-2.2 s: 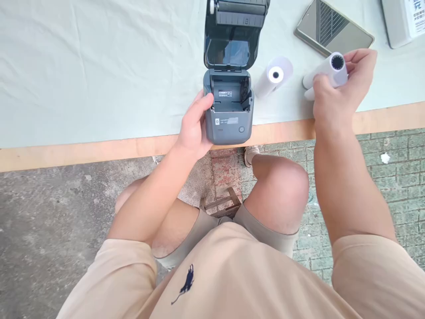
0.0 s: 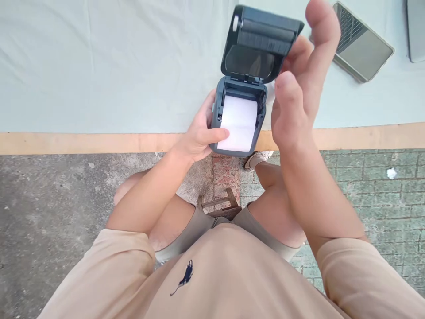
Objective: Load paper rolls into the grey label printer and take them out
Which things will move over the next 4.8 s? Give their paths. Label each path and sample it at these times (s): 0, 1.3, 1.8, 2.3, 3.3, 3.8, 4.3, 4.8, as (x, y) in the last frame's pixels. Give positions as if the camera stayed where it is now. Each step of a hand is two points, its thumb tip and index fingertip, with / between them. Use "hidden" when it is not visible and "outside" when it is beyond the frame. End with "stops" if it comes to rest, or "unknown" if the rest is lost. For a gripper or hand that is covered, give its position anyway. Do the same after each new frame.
grey label printer: (240, 108) (224, 108) (232, 108) (231, 105) stops
paper roll with wide black core: (240, 115) (224, 130) (237, 116) (282, 87) (328, 88) stops
paper roll with narrow core: (282, 81) (282, 81) (282, 81) (282, 81) (282, 81) (277, 75) (272, 91) (240, 107)
left hand: (236, 122)/(235, 86) (199, 99)/(211, 88) (225, 102)/(229, 83) (219, 102)/(224, 85) (216, 96)/(228, 85) (214, 99)/(226, 86) (214, 96)/(224, 86) (217, 99)/(225, 81)
right hand: (283, 77)/outside (233, 120)/(232, 81) (243, 109)/(238, 113) (289, 109)/(273, 78) (334, 94)/(369, 69) (275, 89)/(284, 74) (291, 72)/(263, 60) (240, 118)/(238, 99)

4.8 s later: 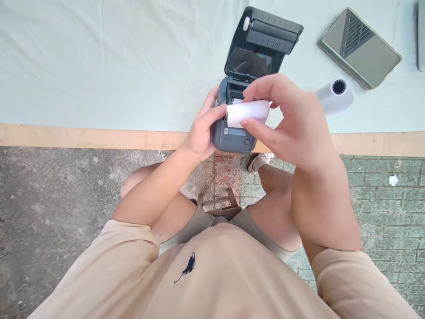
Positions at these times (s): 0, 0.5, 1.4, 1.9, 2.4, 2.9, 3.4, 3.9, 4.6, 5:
paper roll with narrow core: (248, 113) (250, 113) (236, 100) (232, 102) (232, 108) (243, 136) (242, 135) (248, 116) (293, 84) (305, 79)
left hand: (225, 103)/(232, 86) (232, 111)/(236, 89) (219, 100)/(228, 90) (217, 98)/(224, 90) (221, 102)/(214, 67) (237, 124)/(233, 75) (220, 100)/(228, 71) (225, 97)/(236, 76) (229, 101)/(236, 81) (228, 96)/(236, 80)
right hand: (246, 121)/(245, 104) (252, 115)/(253, 102) (251, 114)/(241, 108) (239, 116)/(233, 111) (232, 144)/(228, 117) (281, 86)/(271, 60) (248, 114)/(259, 86) (278, 83)/(293, 93) (294, 88)/(283, 59) (297, 81)/(300, 58)

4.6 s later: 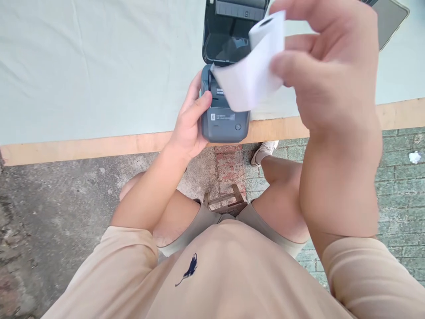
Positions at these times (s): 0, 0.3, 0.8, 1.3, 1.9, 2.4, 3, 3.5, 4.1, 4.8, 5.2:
grey label printer: (226, 97) (224, 94) (225, 94) (224, 92) (223, 92) (223, 94) (220, 92) (225, 95) (225, 100) (227, 96) (233, 101)
paper roll with wide black core: (317, 70) (317, 70) (317, 70) (345, 35) (257, 59) (223, 88) (222, 94) (227, 103) (224, 125) (229, 100) (236, 107)
paper roll with narrow core: (266, 53) (287, 51) (274, 63) stops
left hand: (209, 90)/(214, 67) (207, 85)/(214, 66) (209, 85)/(215, 64) (209, 84)/(214, 62) (209, 86)/(213, 63) (212, 89)/(209, 62) (206, 88)/(191, 55) (224, 112)/(204, 56) (200, 93)/(198, 50) (210, 97)/(213, 55) (221, 102)/(217, 61)
right hand: (274, 62)/(257, 29) (282, 56)/(282, 29) (314, 63)/(370, 2) (329, 64)/outside (259, 84)/(262, 50) (231, 92)/(225, 97) (228, 108)/(222, 113) (258, 56)/outside (225, 96)/(242, 64) (244, 73)/(242, 78) (245, 101)/(234, 96)

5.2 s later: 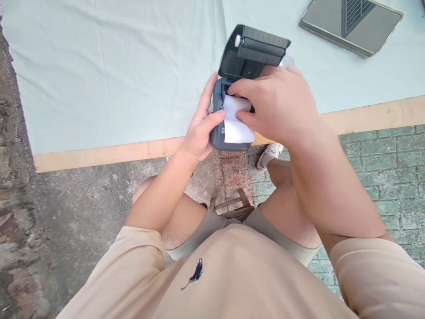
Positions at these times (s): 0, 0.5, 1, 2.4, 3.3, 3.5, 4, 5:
grey label printer: (234, 106) (227, 99) (228, 98) (229, 101) (225, 101) (222, 100) (230, 102) (230, 104)
paper roll with wide black core: (237, 112) (356, 28) hidden (318, 59) stops
paper roll with narrow core: (287, 63) (287, 63) (287, 63) (235, 87) (220, 100) (219, 100) (232, 110) (232, 100)
left hand: (222, 108)/(218, 72) (209, 95)/(212, 71) (212, 93)/(217, 69) (216, 101)/(212, 69) (208, 95)/(205, 68) (208, 95)/(205, 70) (228, 123)/(212, 70) (202, 94)/(220, 96)
right hand: (246, 106)/(235, 101) (374, 19)/(357, 14) unknown

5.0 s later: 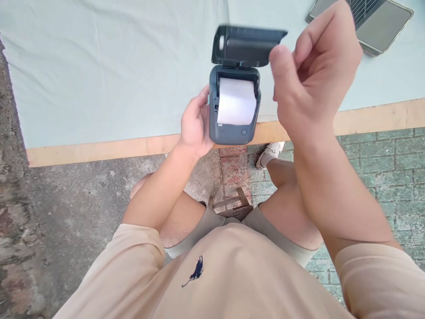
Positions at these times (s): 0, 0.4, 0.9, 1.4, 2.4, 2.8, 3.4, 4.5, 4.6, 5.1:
paper roll with wide black core: (332, 53) (332, 53) (332, 53) (332, 53) (332, 53) (331, 57) (239, 88) (234, 89) (233, 90) (228, 92)
paper roll with narrow core: (236, 96) (244, 110) (283, 81) (273, 65) stops
left hand: (206, 89)/(225, 91) (229, 103)/(235, 89) (209, 91)/(227, 91) (210, 92)/(227, 91) (212, 92)/(229, 91) (214, 92)/(226, 91) (221, 96)/(227, 90) (217, 94)/(224, 90) (218, 94)/(225, 91) (212, 91)/(214, 76)
right hand: (261, 60)/(282, 71) (244, 111)/(237, 98) (281, 66)/(281, 52) (270, 79)/(279, 34) (397, 30)/(394, 19) (312, 76)/(339, 39) (248, 98)/(233, 81) (245, 98)/(233, 73) (243, 96)/(235, 94) (234, 106)/(230, 113)

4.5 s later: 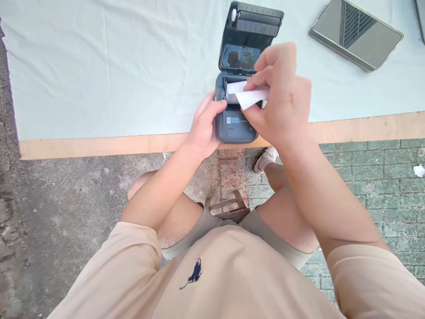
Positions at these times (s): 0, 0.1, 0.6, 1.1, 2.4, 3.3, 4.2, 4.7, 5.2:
grey label printer: (238, 99) (237, 99) (235, 99) (247, 109) (245, 108) (240, 104) (241, 102) (241, 103) (235, 108)
paper roll with wide black core: (242, 92) (241, 93) (236, 95) (248, 113) (248, 106) (364, 47) hidden hidden hidden
paper roll with narrow core: (278, 73) (278, 73) (278, 73) (278, 73) (278, 73) (278, 73) (278, 73) (277, 74) (268, 82)
left hand: (225, 96)/(232, 93) (225, 96)/(232, 94) (220, 93)/(223, 79) (245, 124)/(235, 74) (218, 91)/(243, 96) (223, 95)/(242, 95) (225, 96)/(244, 96) (224, 97)/(242, 97) (227, 96)/(241, 93)
right hand: (251, 101)/(242, 78) (250, 100)/(243, 97) (241, 109)/(236, 115) (283, 74)/(301, 17) (300, 52)/(283, 71) (391, 48)/(362, 34) unknown

